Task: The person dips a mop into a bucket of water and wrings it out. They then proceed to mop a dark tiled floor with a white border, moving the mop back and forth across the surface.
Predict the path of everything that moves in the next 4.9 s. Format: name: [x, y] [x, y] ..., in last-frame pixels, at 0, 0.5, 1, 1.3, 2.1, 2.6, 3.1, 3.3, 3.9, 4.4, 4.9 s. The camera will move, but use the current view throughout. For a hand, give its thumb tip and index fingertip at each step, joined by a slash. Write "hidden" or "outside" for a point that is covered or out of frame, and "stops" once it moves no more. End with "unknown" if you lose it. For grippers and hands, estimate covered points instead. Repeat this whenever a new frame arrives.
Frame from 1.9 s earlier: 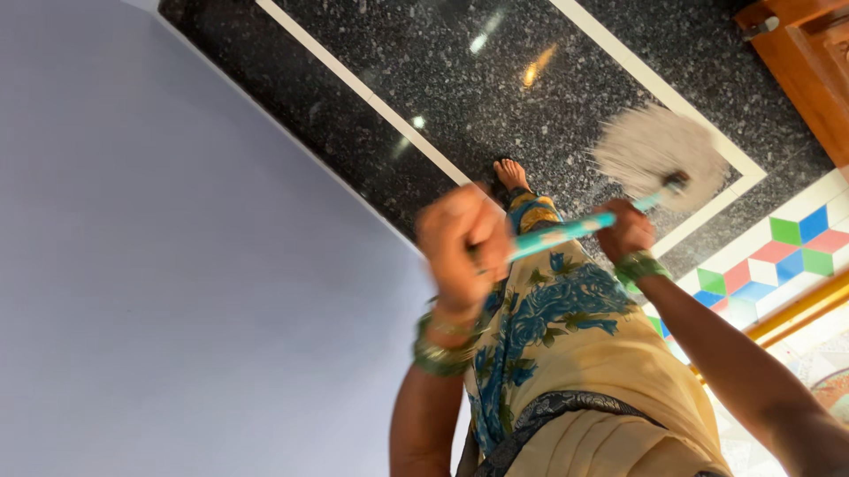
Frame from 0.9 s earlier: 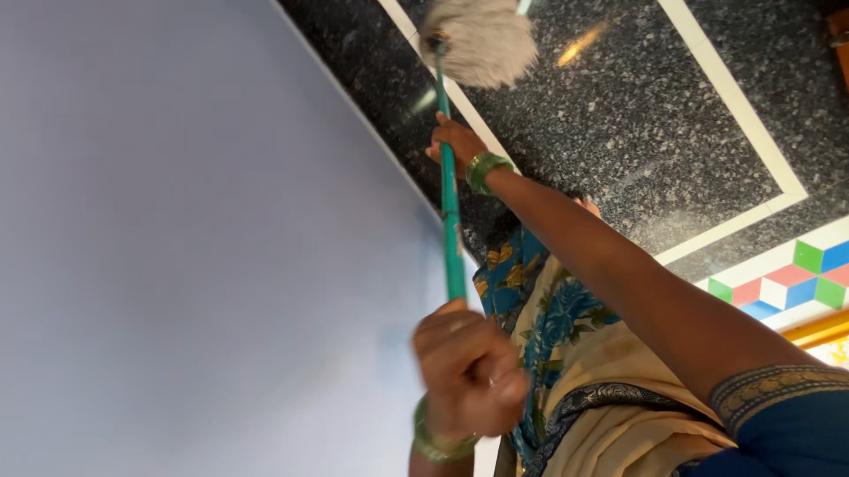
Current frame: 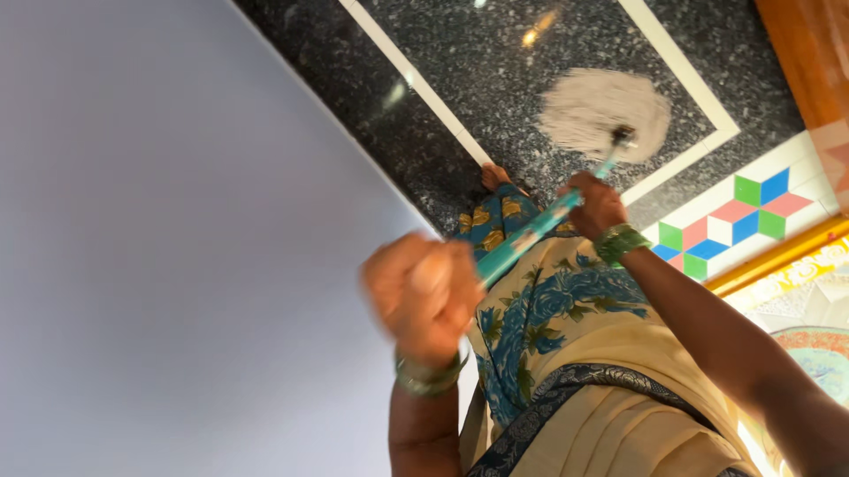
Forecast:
string mop with teal handle: [570, 201] [597, 236] [446, 214] [457, 238] [613, 270] [470, 246] [616, 238] [730, 247] [762, 334] [799, 334] [846, 319]
left hand: [420, 265]/[450, 277] [475, 344]/[496, 366] [595, 392]/[555, 410] [447, 444]/[439, 439] [468, 312]/[503, 331] [566, 475]/outside [706, 454]/[652, 473] [782, 424]/[729, 447] outside outside outside
right hand: [574, 205]/[566, 196] [572, 207]/[580, 218] [420, 182]/[422, 187] [437, 223]/[441, 220] [600, 257]/[605, 248] [435, 237]/[440, 237] [544, 233]/[546, 213] [653, 229]/[649, 215] [670, 307]/[675, 300] [690, 289]/[687, 287] [754, 268]/[748, 272]

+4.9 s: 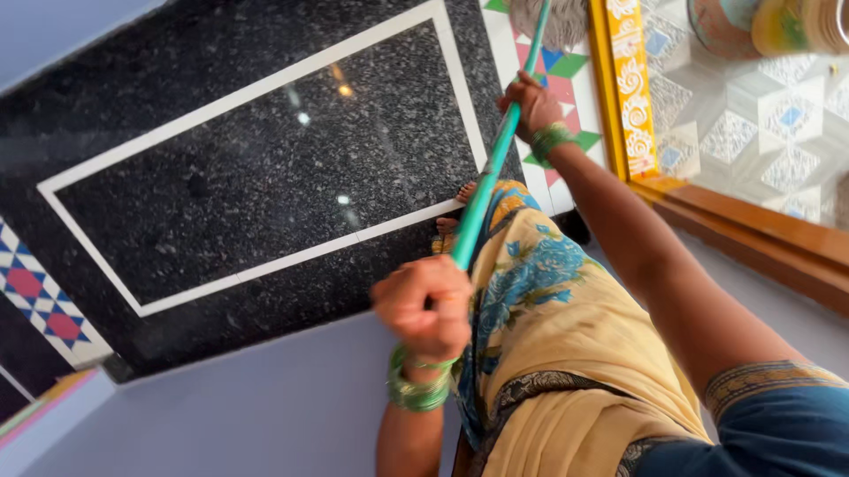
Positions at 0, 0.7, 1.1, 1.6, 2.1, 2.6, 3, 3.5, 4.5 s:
string mop with teal handle: [512, 117] [506, 215] [474, 138] [499, 180] [472, 250] [446, 154] [427, 148] [503, 222] [338, 287]
left hand: [446, 280]/[448, 293] [331, 344]/[375, 368] [518, 404]/[486, 383] [371, 335]/[373, 358] [245, 357]/[311, 349] [428, 476]/[428, 426] [499, 431]/[481, 418] [287, 392]/[362, 361] outside
right hand: [502, 101]/[507, 105] [500, 187]/[508, 196] [458, 112]/[461, 114] [490, 165]/[494, 163] [469, 232]/[480, 231] [439, 122]/[446, 128] [419, 135]/[421, 132] [510, 211]/[502, 207] [359, 272]/[354, 261]

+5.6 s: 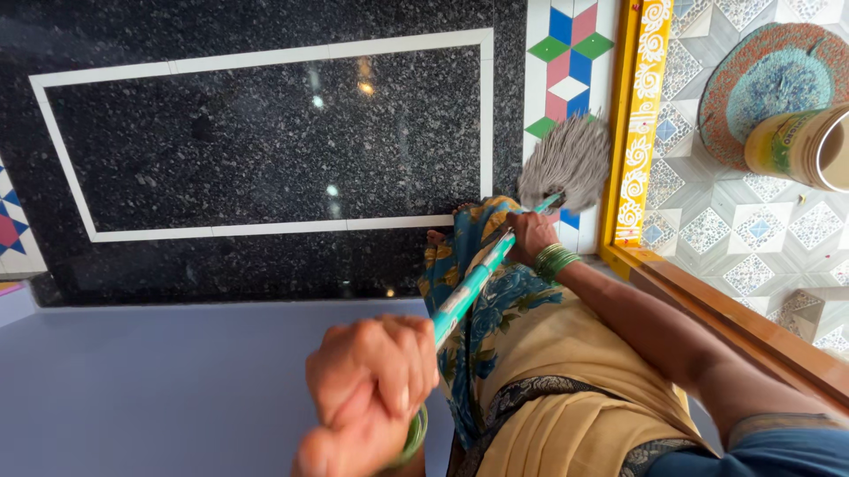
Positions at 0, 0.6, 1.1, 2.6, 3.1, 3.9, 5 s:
string mop with teal handle: [507, 241] [537, 131] [552, 162] [327, 323] [472, 239] [459, 288] [511, 139]
left hand: [329, 434]/[394, 407] [564, 372]/[541, 351] [408, 257]/[435, 277] outside [418, 459]/[452, 432] outside/[677, 415] [570, 368]/[564, 299]
right hand: [505, 239]/[510, 223] [527, 115]/[528, 116] [546, 155]/[547, 156] [353, 284]/[354, 273] [494, 183]/[477, 178] [456, 258]/[462, 244] [506, 100]/[508, 86]

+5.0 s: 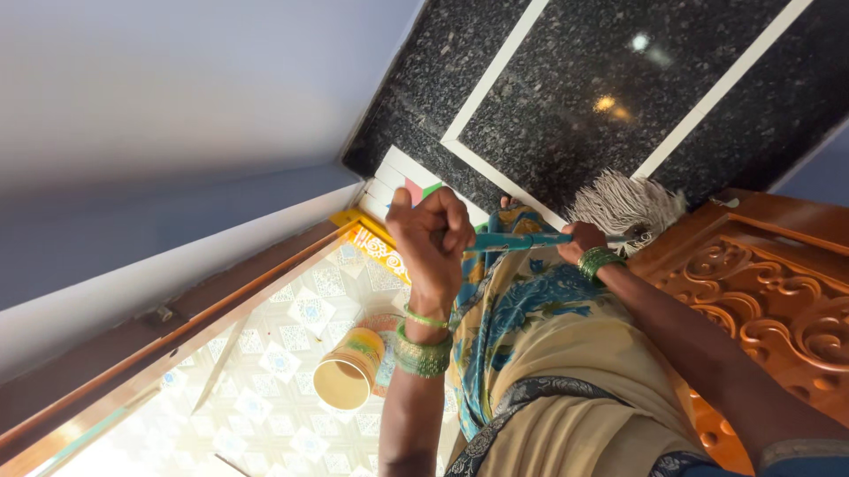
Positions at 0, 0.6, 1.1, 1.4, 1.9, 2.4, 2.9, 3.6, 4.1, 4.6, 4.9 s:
string mop with teal handle: [557, 238] [484, 144] [405, 227] [380, 297] [470, 277] [502, 297] [402, 425] [491, 384] [406, 421] [402, 436] [422, 461]
left hand: [390, 190]/[455, 224] [554, 369]/[528, 354] [439, 451]/[443, 438] outside outside [384, 463]/[440, 444] outside outside outside outside outside
right hand: [556, 237]/[564, 245] [481, 120]/[484, 121] [414, 203]/[423, 175] [390, 266]/[393, 253] [493, 235]/[493, 224] [521, 243]/[531, 246] [421, 368]/[426, 362] [520, 318]/[524, 314] [426, 339]/[433, 333] [434, 371]/[435, 366] [468, 395]/[456, 388]

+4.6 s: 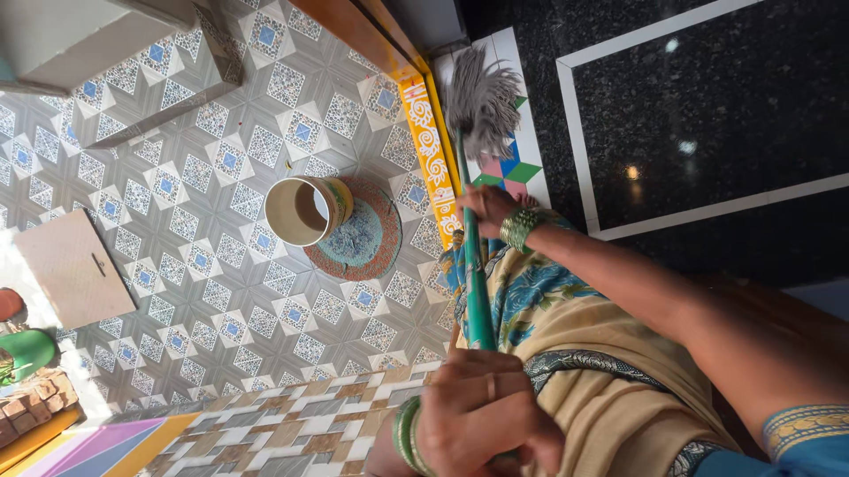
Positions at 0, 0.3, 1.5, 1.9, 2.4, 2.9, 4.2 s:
string mop with teal handle: [470, 219] [486, 251] [550, 113] [569, 142] [521, 206] [489, 146] [572, 197]
left hand: [553, 434]/[539, 444] [545, 447]/[512, 450] [637, 316]/[597, 317] [551, 288]/[542, 296] [473, 360]/[471, 389] [665, 366]/[650, 360] [384, 160]/[458, 189]
right hand: [467, 220]/[471, 216] [487, 261]/[481, 247] [536, 109]/[536, 107] [553, 144]/[557, 147] [507, 202]/[516, 210] [466, 143]/[467, 144] [557, 204]/[569, 203]

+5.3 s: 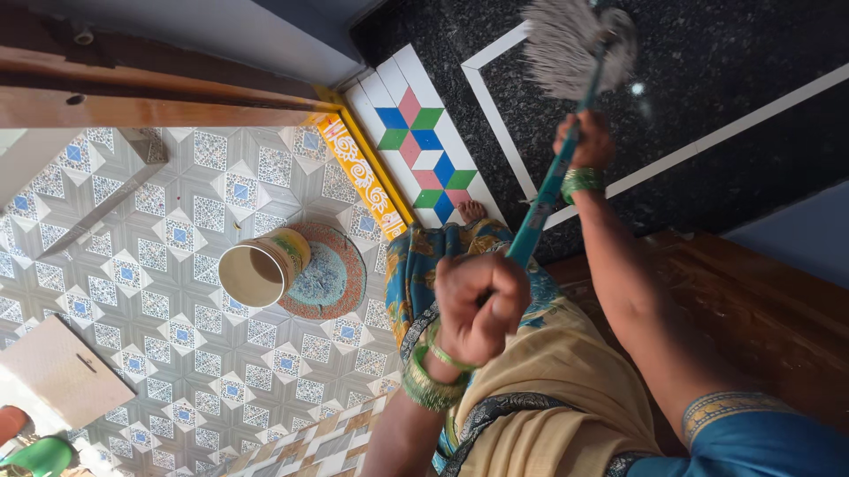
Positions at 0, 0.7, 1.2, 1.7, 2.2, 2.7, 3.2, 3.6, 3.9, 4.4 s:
string mop with teal handle: [570, 143] [532, 224] [523, 107] [629, 124] [582, 207] [443, 156] [544, 148] [628, 230] [565, 242] [359, 242]
left hand: [507, 293]/[505, 308] [443, 414]/[476, 390] [568, 379]/[530, 353] [550, 207]/[548, 235] [476, 222]/[504, 272] [484, 462]/[452, 439] [580, 425]/[521, 397] [570, 275]/[545, 299] [473, 319]/[463, 330] outside
right hand: [566, 119]/[571, 123] [533, 207]/[537, 205] [514, 99]/[517, 99] [618, 122]/[629, 114] [575, 197]/[582, 205] [438, 142]/[440, 141] [522, 141]/[526, 132] [623, 214]/[628, 209] [572, 221]/[577, 216] [385, 183]/[390, 184]

